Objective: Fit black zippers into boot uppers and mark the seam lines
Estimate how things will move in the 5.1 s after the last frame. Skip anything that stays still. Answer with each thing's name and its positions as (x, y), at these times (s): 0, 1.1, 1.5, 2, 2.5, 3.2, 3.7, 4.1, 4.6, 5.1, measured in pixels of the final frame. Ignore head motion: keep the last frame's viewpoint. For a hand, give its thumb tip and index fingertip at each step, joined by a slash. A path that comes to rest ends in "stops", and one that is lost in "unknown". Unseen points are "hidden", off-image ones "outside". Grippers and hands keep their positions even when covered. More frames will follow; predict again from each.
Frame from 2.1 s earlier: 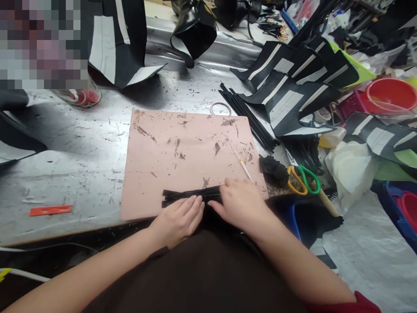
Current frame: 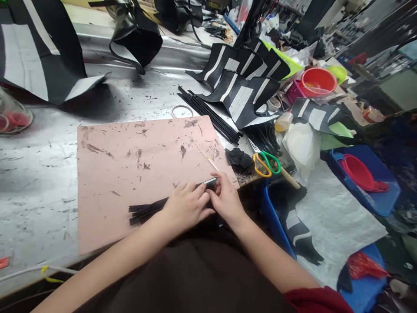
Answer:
black leather boot upper: (205, 219) (205, 220) (205, 220) (205, 220) (203, 217) (202, 213) (198, 213) (201, 211) (208, 217) (211, 227)
black zipper: (166, 203) (167, 202) (164, 204) (164, 202) (164, 204) (162, 204) (152, 217) (155, 215) (168, 210) (167, 220)
scissors with yellow and green handles: (264, 160) (258, 208) (235, 223) (226, 218) (232, 215) (261, 153) (263, 158) stops
small black zipper offcut: hidden (222, 183) (222, 183) (222, 183) (222, 183) (242, 171) (252, 166) (259, 161) hidden hidden
left hand: (211, 211)/(203, 198) (208, 201)/(208, 191) (205, 200)/(207, 191) (204, 199)/(207, 190) (203, 198)/(206, 190) (203, 195)/(212, 182) (201, 193)/(198, 184) (206, 189)/(205, 188) (210, 194)/(213, 188) (213, 200)/(217, 194)
right hand: (211, 190)/(211, 177) (255, 210)/(251, 190) (226, 220)/(222, 214) (214, 215)/(213, 208) (222, 209)/(219, 206) (261, 159)/(264, 149) (251, 165)/(241, 157) (249, 165)/(242, 156) (219, 185)/(212, 187) (225, 193)/(217, 197)

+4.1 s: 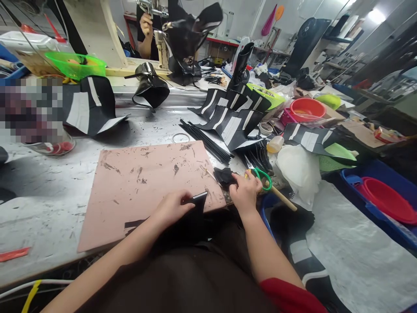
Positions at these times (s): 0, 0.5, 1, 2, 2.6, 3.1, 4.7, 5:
black leather boot upper: (186, 223) (189, 229) (189, 238) (185, 265) (119, 146) (158, 197) (157, 207) (158, 207)
black zipper: (145, 223) (155, 218) (151, 225) (183, 240) hidden hidden (157, 222) hidden
left hand: (191, 204)/(192, 203) (194, 207)/(198, 203) (194, 213)/(199, 208) (154, 283)/(163, 254) outside/(17, 202) (136, 220)/(140, 216) (126, 248)/(134, 236) (128, 248)/(132, 237)
right hand: (235, 184)/(229, 175) (201, 200)/(196, 201) (203, 207)/(197, 210) (204, 282)/(199, 264) (144, 165)/(152, 157) (182, 204)/(192, 207) (129, 217)/(137, 215) (133, 216)/(140, 212)

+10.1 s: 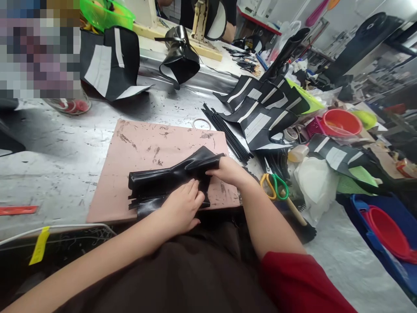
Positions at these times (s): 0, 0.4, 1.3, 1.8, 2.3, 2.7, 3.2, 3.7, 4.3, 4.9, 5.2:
thin white marking pen: hidden hidden (230, 169) (245, 172) (246, 170) (271, 173) (184, 191) (175, 197) (174, 197) (176, 197) (180, 194)
left hand: (199, 221)/(200, 194) (201, 219)/(201, 193) (184, 219)/(191, 201) (170, 232)/(178, 211) (167, 226)/(178, 209) (167, 227)/(175, 209) (162, 229)/(168, 211) stops

